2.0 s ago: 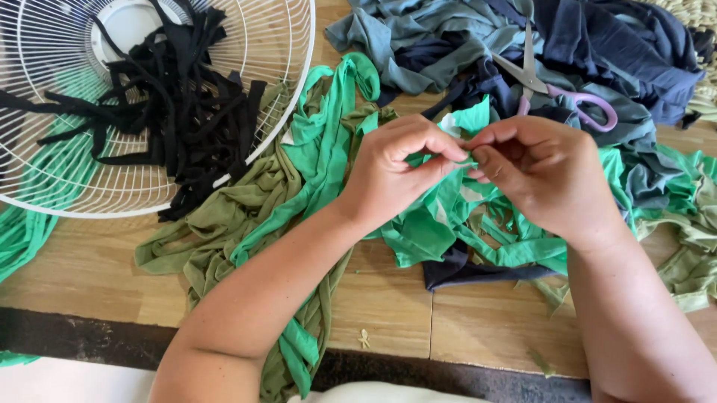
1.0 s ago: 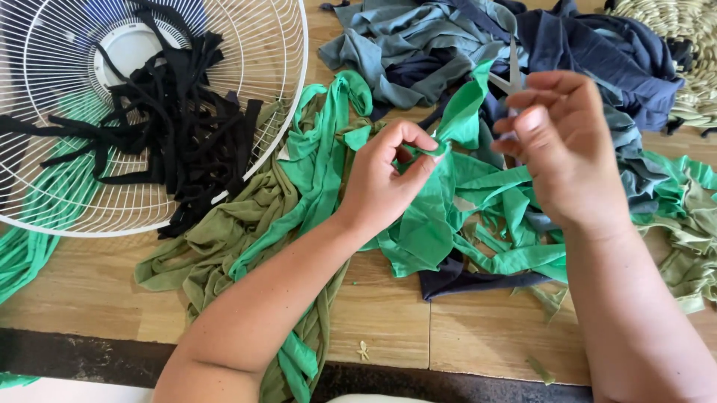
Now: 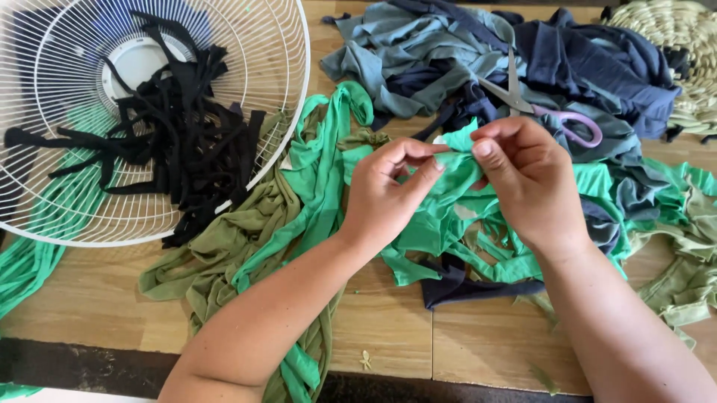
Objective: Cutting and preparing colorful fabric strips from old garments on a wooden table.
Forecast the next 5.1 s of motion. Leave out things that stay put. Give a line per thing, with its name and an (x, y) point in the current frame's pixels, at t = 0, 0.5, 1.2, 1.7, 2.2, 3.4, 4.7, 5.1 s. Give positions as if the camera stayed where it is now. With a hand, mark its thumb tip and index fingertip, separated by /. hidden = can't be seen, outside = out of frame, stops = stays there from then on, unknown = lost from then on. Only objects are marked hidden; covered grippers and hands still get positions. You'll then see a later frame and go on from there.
bright green fabric strip: (450, 179) (443, 191) (446, 188) (487, 174) (526, 147) (428, 181) (432, 177) (426, 185)
left hand: (441, 170)/(442, 157) (445, 170)/(441, 166) (439, 164)/(434, 160) (430, 184)/(438, 171) (369, 132)/(376, 148) (420, 154)/(413, 129) (422, 148)/(414, 135) (418, 147)/(415, 140)
right hand: (479, 146)/(479, 141) (461, 159)/(461, 152) (486, 145)/(470, 141) (574, 114)/(577, 98) (706, 87)/outside (434, 143)/(432, 136) (447, 133)/(442, 133) (432, 147)/(434, 142)

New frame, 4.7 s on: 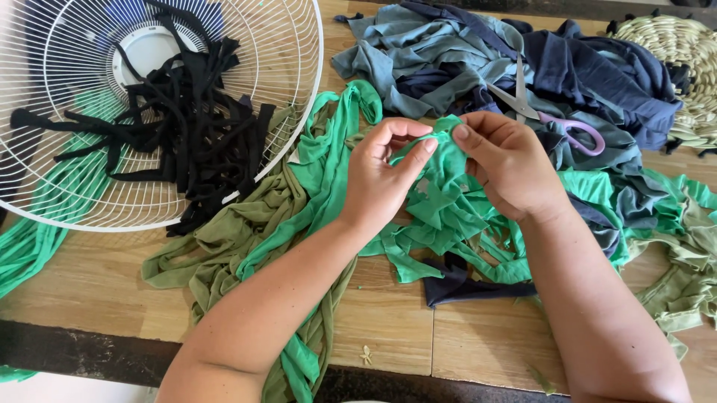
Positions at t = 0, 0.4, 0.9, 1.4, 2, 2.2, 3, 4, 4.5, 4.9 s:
bright green fabric strip: (445, 174) (439, 181) (449, 174) (447, 183) (433, 185) (440, 189) (444, 174) (461, 186) (466, 189) (463, 202)
left hand: (437, 145)/(430, 132) (434, 143)/(431, 136) (437, 149)/(437, 140) (451, 156)/(439, 121) (430, 152)/(429, 141) (437, 156)/(436, 145) (437, 156)/(430, 147) (449, 170)/(452, 162) (449, 178)/(457, 167) (458, 185)/(463, 176)
right hand: (462, 131)/(456, 131) (446, 144)/(448, 140) (466, 135)/(462, 135) (455, 147)/(454, 143) (449, 157)/(444, 138) (451, 155)/(451, 147) (479, 146)/(467, 137) (503, 170)/(491, 170) (518, 162)/(516, 123) (481, 180)/(476, 170)

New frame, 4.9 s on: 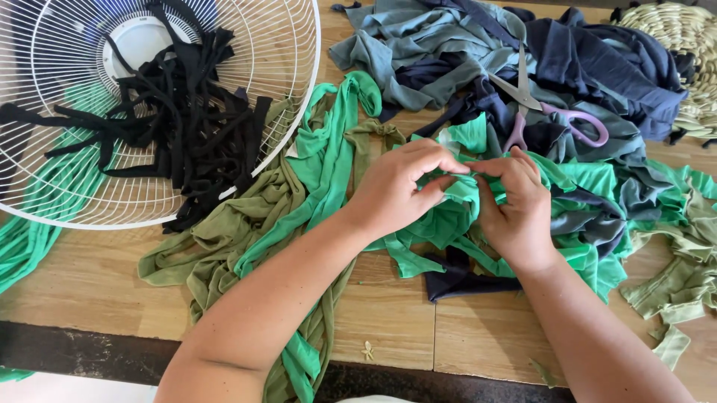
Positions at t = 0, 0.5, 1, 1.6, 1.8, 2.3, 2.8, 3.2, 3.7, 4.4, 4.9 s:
bright green fabric strip: (459, 196) (462, 173) (471, 176) (474, 183) (479, 187) (454, 196) (445, 164) (449, 164) (432, 176) (426, 170) (445, 179)
left hand: (454, 179)/(459, 169) (444, 167)/(447, 157) (465, 187)/(451, 170) (456, 168)/(456, 162) (466, 178)/(465, 171) (468, 177)/(460, 173) (407, 120)/(408, 119) (416, 118)/(412, 102) (406, 100)/(406, 106) (430, 132)/(433, 125) (441, 147)/(435, 163)
right hand: (477, 173)/(472, 163) (511, 158)/(507, 143) (486, 170)/(481, 165) (517, 149)/(511, 156) (499, 162)/(500, 164) (473, 185)/(471, 177) (495, 183)/(499, 183) (502, 167)/(505, 155) (467, 207)/(467, 186) (421, 210)/(420, 179) (475, 169)/(458, 195)

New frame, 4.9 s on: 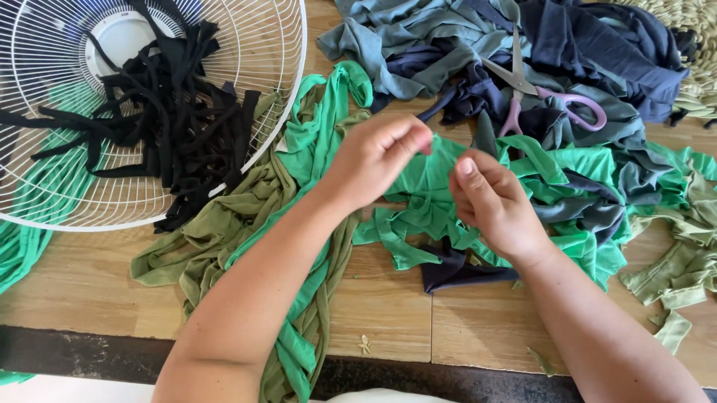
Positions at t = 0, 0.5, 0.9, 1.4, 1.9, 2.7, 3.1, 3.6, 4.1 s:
bright green fabric strip: (435, 170) (439, 168) (442, 188) (445, 191) (444, 195) (411, 175) (404, 177) (391, 166) (395, 171)
scissors with lilac handles: (533, 91) (533, 91) (533, 91) (533, 91) (533, 91) (622, 67) (493, 97) (431, 148) (438, 156)
left hand: (430, 137)/(424, 154) (375, 84)/(385, 98) (414, 122)/(439, 137) (443, 147)/(446, 131) (450, 165)/(446, 148) (406, 125)/(406, 113) (369, 96)/(365, 88) (393, 103)/(386, 92) (398, 109)/(392, 101)
right hand: (465, 158)/(449, 186) (381, 294)/(391, 303) (470, 147)/(453, 144) (474, 145)/(461, 144) (471, 140)/(467, 134) (600, 91)/(601, 83) (475, 170)/(468, 146) (433, 215)/(442, 188) (439, 204)/(460, 209)

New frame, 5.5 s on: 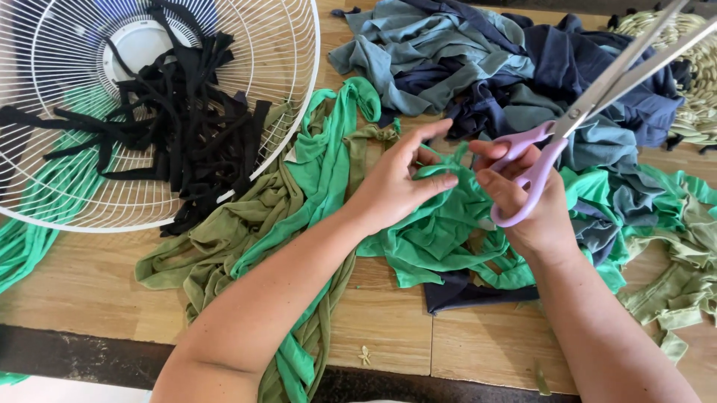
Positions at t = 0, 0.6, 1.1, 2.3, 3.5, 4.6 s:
bright green fabric strip: (448, 196) (432, 179) (450, 189) (455, 201) (449, 192) (456, 181)
scissors with lilac handles: (563, 127) (536, 124) (532, 123) (552, 129) (535, 125) (566, 127)
left hand: (454, 181)/(448, 126) (434, 145)/(433, 144) (453, 163)/(454, 175) (465, 181)/(460, 168) (458, 164)/(455, 160) (442, 153)/(458, 157)
right hand: (472, 176)/(487, 151) (465, 177)/(480, 166) (469, 168)/(479, 164) (478, 175)/(488, 167) (460, 179)/(473, 171) (485, 173)/(497, 163)

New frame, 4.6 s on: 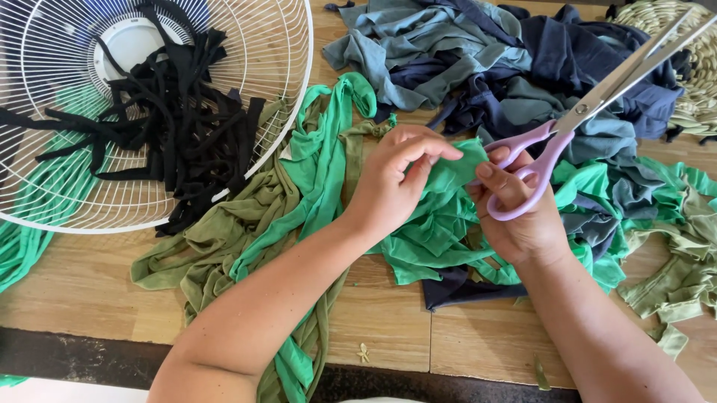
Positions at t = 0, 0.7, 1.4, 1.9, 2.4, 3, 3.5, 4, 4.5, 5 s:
bright green fabric strip: (454, 179) (462, 179) (448, 177) (454, 186) (404, 166) (391, 155) (391, 159) (388, 161) (394, 165) (416, 172)
scissors with lilac handles: (566, 123) (577, 121) (566, 125) (564, 123) (476, 136) (425, 166) (432, 164) (438, 167) (462, 147) (487, 134)
left hand: (439, 150)/(456, 154) (447, 166)/(461, 159) (446, 159)/(450, 156) (458, 184)/(452, 166) (409, 113)/(406, 104) (386, 100)/(373, 91) (405, 108)/(387, 90) (391, 102)/(381, 74) (399, 110)/(386, 83) (433, 141)/(412, 104)
right hand: (484, 170)/(496, 161) (500, 172)/(504, 153) (480, 172)/(491, 155) (481, 170)/(489, 157) (453, 186)/(446, 184) (423, 221)/(420, 217) (426, 216)/(424, 216) (435, 220)/(444, 224) (453, 194)/(449, 204) (456, 180)/(454, 179)

